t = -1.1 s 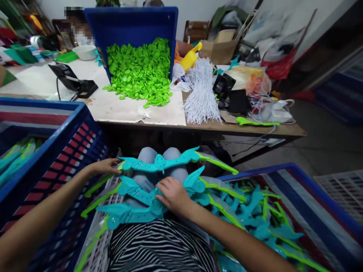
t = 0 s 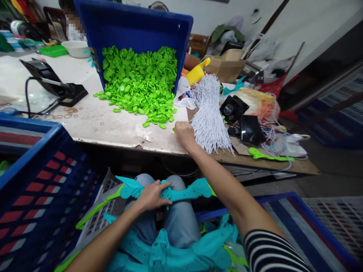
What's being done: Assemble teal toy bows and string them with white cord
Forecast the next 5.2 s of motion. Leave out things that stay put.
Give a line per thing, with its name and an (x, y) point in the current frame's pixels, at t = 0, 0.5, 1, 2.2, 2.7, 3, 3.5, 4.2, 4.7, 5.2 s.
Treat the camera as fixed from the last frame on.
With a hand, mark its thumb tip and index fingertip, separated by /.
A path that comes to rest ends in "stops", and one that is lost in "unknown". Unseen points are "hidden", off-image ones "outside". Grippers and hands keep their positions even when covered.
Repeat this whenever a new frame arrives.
small green plastic cap: (174, 129) (173, 146) (167, 196) hidden hidden hidden hidden hidden hidden hidden
small green plastic cap: hidden hidden hidden (162, 124) (175, 139) (174, 140) (172, 161) (170, 199) (171, 200) (167, 205)
left hand: (170, 203)/(171, 181) (168, 187)/(169, 176) unknown
right hand: (175, 128)/(173, 128) (172, 150)/(170, 146) (168, 200)/(163, 195) (162, 126)/(162, 127) (178, 139)/(178, 140) (174, 145)/(170, 141) unknown

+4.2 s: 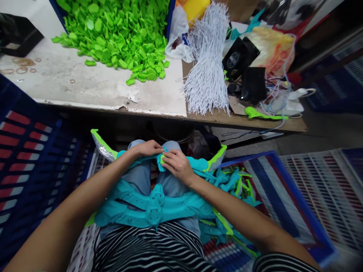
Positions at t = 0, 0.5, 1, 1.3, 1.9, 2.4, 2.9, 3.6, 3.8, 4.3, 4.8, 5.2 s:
teal toy bow with green tips: (162, 160) (162, 160) (161, 160) (152, 149) (150, 151) (150, 152) (150, 152) (153, 151) (154, 151) (155, 151) (156, 157) (155, 157)
small green plastic cap: (162, 160) (163, 161) (160, 166) (152, 145) (151, 147) (150, 149) (151, 149) (153, 149) (154, 149) hidden hidden hidden
white cord: hidden hidden hidden hidden (223, 145) (221, 133) (206, 137) (165, 158) (173, 174) (170, 180) (149, 171) (147, 171)
left hand: (165, 151)/(159, 157) (167, 156)/(161, 157) (164, 162)/(163, 157) (150, 155)/(160, 150) (170, 167)/(175, 162) (213, 165)/(213, 166) (225, 167)/(227, 168) (113, 144)/(110, 155) (108, 168)/(106, 174) (106, 176)/(114, 175) (74, 127)/(81, 132) (67, 129)/(76, 133)
right hand: (161, 164)/(160, 160) (162, 165)/(162, 156) (159, 170)/(160, 147) (200, 132)/(196, 132) (228, 166)/(227, 165) (235, 161)/(230, 161) (229, 162)/(224, 162) (226, 169)/(232, 156) (220, 159)/(219, 149) (141, 159)/(131, 148) (149, 160)/(139, 151) (147, 161)/(138, 152)

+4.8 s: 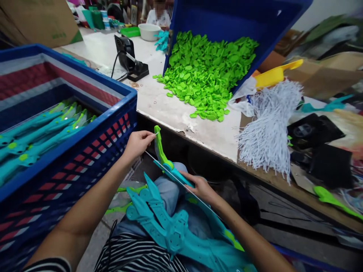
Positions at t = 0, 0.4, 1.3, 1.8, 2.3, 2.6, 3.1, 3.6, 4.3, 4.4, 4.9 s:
teal toy bow with green tips: (188, 185) (188, 185) (190, 190) (185, 190) (180, 189) (183, 192) (182, 189) (182, 187) (197, 194) (191, 186) (202, 200)
white cord: (196, 196) (194, 195) (194, 201) (180, 200) (153, 140) (217, 206) (223, 209) (229, 205) (169, 137) (166, 134) (226, 225)
left hand: (156, 135)/(156, 139) (152, 134)/(152, 138) (158, 139)/(154, 138) (151, 147)/(150, 145) (153, 147)/(157, 148) (146, 145)/(145, 148) (138, 149)/(138, 153) (149, 151)/(151, 143) (161, 150)/(165, 149) (163, 143)/(165, 146) (156, 138)/(159, 140)
right hand: (184, 185)/(178, 171) (183, 185)/(177, 171) (182, 178)/(178, 167) (147, 143)/(149, 148) (160, 134)/(159, 137) (149, 157)/(147, 159) (147, 155)/(145, 159) (153, 139)/(153, 143) (195, 106)/(193, 111) (182, 118)/(179, 123) (161, 143)/(158, 145)

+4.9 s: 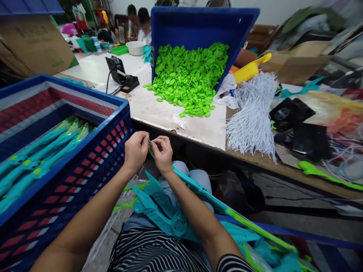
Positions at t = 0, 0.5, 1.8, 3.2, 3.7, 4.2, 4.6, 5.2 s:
teal toy bow with green tips: (200, 190) (196, 187) (187, 182) (64, 186) hidden hidden hidden hidden
teal toy bow with green tips: (180, 215) (180, 215) (180, 215) (180, 215) (173, 204) (185, 198) (188, 180) (191, 175)
teal toy bow with green tips: (179, 227) (179, 227) (179, 227) (179, 227) (173, 217) (181, 211) (178, 209) (178, 209)
white cord: (213, 199) (220, 191) (220, 184) (16, 194) hidden hidden hidden hidden
handful of green plastic caps: hidden hidden hidden hidden hidden hidden (199, 109) (196, 121)
left hand: (147, 137)/(150, 138) (152, 138)/(152, 141) (153, 138)/(157, 138) (47, 197)/(44, 189) unknown
right hand: (153, 141)/(150, 143) (153, 139)/(146, 136) (172, 145)/(168, 146) unknown

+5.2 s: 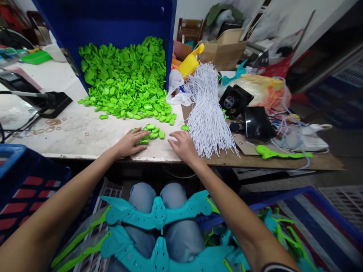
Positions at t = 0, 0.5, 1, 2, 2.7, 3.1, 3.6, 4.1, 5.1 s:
teal toy bow with green tips: (159, 212) (154, 214) (157, 213) (159, 210) (156, 211) (158, 210) (157, 212) (160, 221) (161, 216)
handful of green plastic caps: (151, 133) (144, 134) stops
small green plastic cap: hidden (169, 145) (166, 248) (161, 214) hidden hidden hidden hidden hidden
small green plastic cap: (185, 128) (185, 128) (185, 128) (185, 128) (184, 128) (171, 143) (175, 147) (175, 143) (176, 137)
left hand: (146, 145)/(150, 132) (155, 215)/(155, 194) (153, 219)/(157, 209) (163, 212)/(154, 207) (156, 228)/(163, 203) (161, 211)/(159, 189) (162, 203)/(162, 203) (163, 203)/(164, 204) (161, 199)/(166, 197)
right hand: (167, 139)/(166, 136) (165, 149)/(165, 145) (167, 260)/(164, 245) (157, 216)/(160, 193) (179, 129)/(181, 128) (168, 140)/(170, 142) (173, 152)/(169, 149) (157, 228)/(155, 228) (173, 141)/(171, 137)

